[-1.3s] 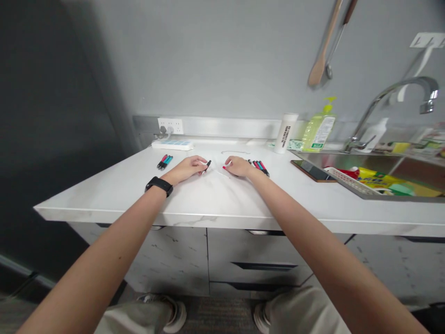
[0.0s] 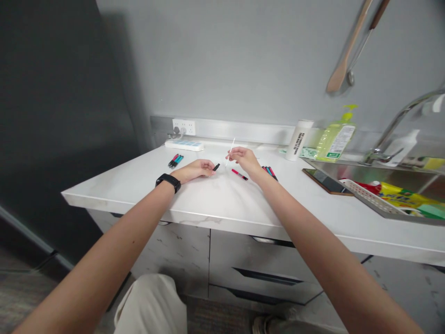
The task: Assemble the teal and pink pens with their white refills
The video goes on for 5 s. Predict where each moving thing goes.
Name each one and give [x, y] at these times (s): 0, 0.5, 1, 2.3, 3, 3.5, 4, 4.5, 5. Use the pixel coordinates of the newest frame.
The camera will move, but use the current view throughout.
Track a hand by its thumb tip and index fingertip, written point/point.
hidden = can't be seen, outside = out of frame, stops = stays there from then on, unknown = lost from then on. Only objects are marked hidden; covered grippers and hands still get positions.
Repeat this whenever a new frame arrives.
pink pen barrel: [239, 174] [239, 174] [239, 174] [236, 171] [236, 156] [236, 157] [234, 159] [235, 157] [234, 156]
white pen refill: [231, 149] [231, 150] [229, 152] [217, 157] [219, 160] [222, 163] hidden hidden hidden
right hand: [230, 155]/[228, 154] [228, 156]/[231, 154] [226, 159]/[227, 157] [239, 173]/[235, 172] [237, 156]/[236, 156] [236, 156]/[237, 154] [233, 161]/[235, 154] [235, 159]/[239, 149] [233, 158]/[237, 149]

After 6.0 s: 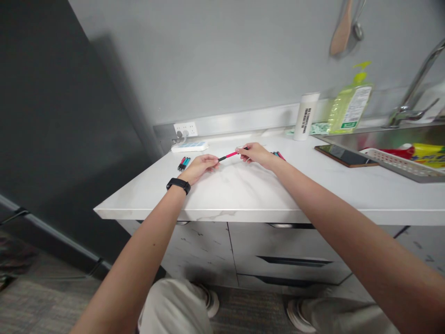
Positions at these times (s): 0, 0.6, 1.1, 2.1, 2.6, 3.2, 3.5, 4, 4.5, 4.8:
pink pen barrel: [235, 153] [235, 154] [233, 157] [233, 158] [235, 155] [236, 154] [235, 155] [237, 149] [240, 149] [238, 144]
left hand: [220, 163]/[218, 161] [219, 161]/[217, 158] [217, 158]/[216, 163] [218, 158]/[215, 162] [217, 154]/[215, 164] [216, 160]/[215, 156] [216, 156]/[214, 159] [218, 161]/[217, 160] [222, 162]/[221, 162] [227, 168]/[227, 164]
right hand: [232, 152]/[240, 154] [235, 151]/[240, 157] [235, 158]/[236, 156] [232, 157]/[236, 158] [235, 161]/[237, 157] [236, 160]/[237, 156] [235, 160]/[237, 156] [235, 154]/[237, 147] [236, 151]/[240, 144] [235, 145]/[239, 140]

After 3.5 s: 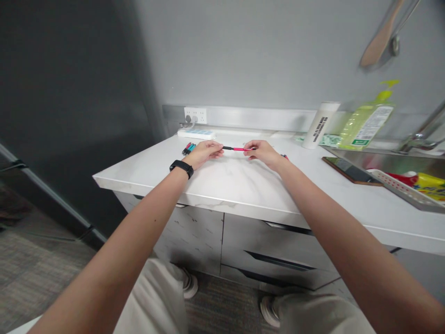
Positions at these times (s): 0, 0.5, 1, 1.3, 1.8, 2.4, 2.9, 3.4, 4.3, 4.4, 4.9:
pink pen barrel: [243, 149] [247, 143] [249, 144] [248, 139] [245, 136] [246, 135] [242, 139] stops
black pen grip tip: [227, 148] [229, 149] [231, 151] [235, 153] [236, 156] stops
left hand: [225, 147]/[222, 149] [225, 152]/[224, 151] [229, 153]/[228, 153] [234, 160]/[233, 157] [235, 162]/[237, 162] [234, 162]/[236, 163] stops
right hand: [242, 155]/[245, 151] [243, 148]/[247, 142] [245, 146]/[250, 139] [246, 140]/[250, 135] [243, 138]/[241, 131] [245, 137]/[248, 129] [240, 141]/[243, 137] [238, 143]/[238, 139] [237, 144]/[236, 140] [237, 145]/[236, 141] [235, 143]/[239, 148]

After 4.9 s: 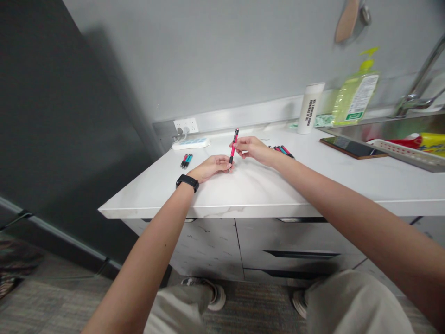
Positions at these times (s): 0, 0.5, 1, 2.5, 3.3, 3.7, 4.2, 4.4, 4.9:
black pen grip tip: [231, 161] [230, 162] [230, 162] [231, 161] [224, 150] stops
left hand: [234, 167]/[233, 167] [232, 166]/[235, 165] [231, 167]/[236, 164] [234, 170]/[230, 166] [221, 153]/[219, 152] [219, 149]/[217, 153] [222, 153]/[218, 151] stops
right hand: [230, 146]/[234, 150] [232, 147]/[231, 146] [235, 147]/[231, 138] [231, 147]/[237, 138] [235, 151]/[240, 148] [236, 151]/[236, 149] [238, 149]/[235, 148] [237, 149]/[234, 151] [235, 149]/[237, 152]

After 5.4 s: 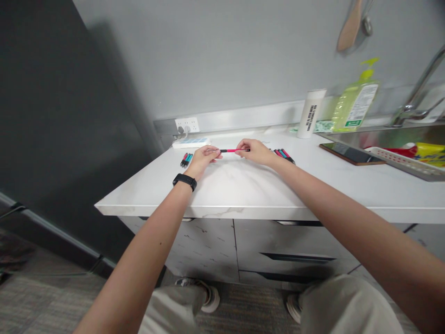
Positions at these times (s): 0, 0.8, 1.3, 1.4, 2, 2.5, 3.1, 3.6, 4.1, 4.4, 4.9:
pink pen barrel: [237, 150] [235, 151] [235, 148] [239, 145] [243, 142] [254, 145] [250, 150] [262, 152] [265, 155] stops
black pen grip tip: [223, 150] [222, 151] [224, 153] [227, 153] [233, 151] [258, 155] [255, 163] [273, 161] stops
left hand: [222, 152]/[218, 151] [222, 152]/[217, 152] [222, 155]/[222, 158] [223, 156]/[223, 161] [228, 154]/[225, 163] [223, 151]/[217, 167] [223, 149]/[215, 166] [223, 153]/[217, 169] stops
right hand: [235, 152]/[238, 153] [234, 149]/[239, 158] [239, 145]/[236, 147] [240, 145]/[236, 144] [240, 135]/[240, 141] [250, 134]/[249, 133] [247, 152]/[248, 141] [262, 152]/[260, 148] [275, 148]/[270, 149] [268, 152]/[264, 154] [266, 155]/[264, 151]

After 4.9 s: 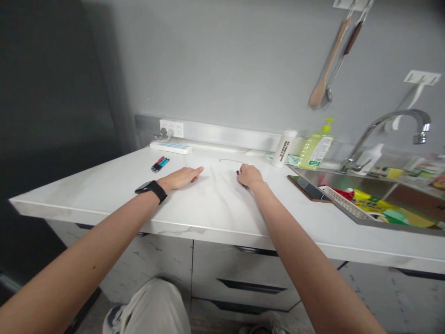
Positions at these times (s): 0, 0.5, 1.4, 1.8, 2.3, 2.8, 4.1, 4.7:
teal pen: [163, 164] [163, 164] [163, 164] [163, 164] [163, 164] [163, 164] [168, 165] [195, 161]
left hand: [203, 169]/[192, 182] [200, 170]/[191, 183] [200, 170]/[191, 184] [202, 172]/[193, 184] [202, 171]/[193, 184] [199, 171]/[192, 183] [165, 173]/[164, 172] [182, 164]/[178, 161]
right hand: [242, 177]/[241, 172] [250, 174]/[247, 171] [248, 176]/[243, 176] [249, 172]/[244, 170] [246, 174]/[242, 172] [244, 174]/[238, 171] [235, 175]/[227, 173] [228, 173]/[223, 169]

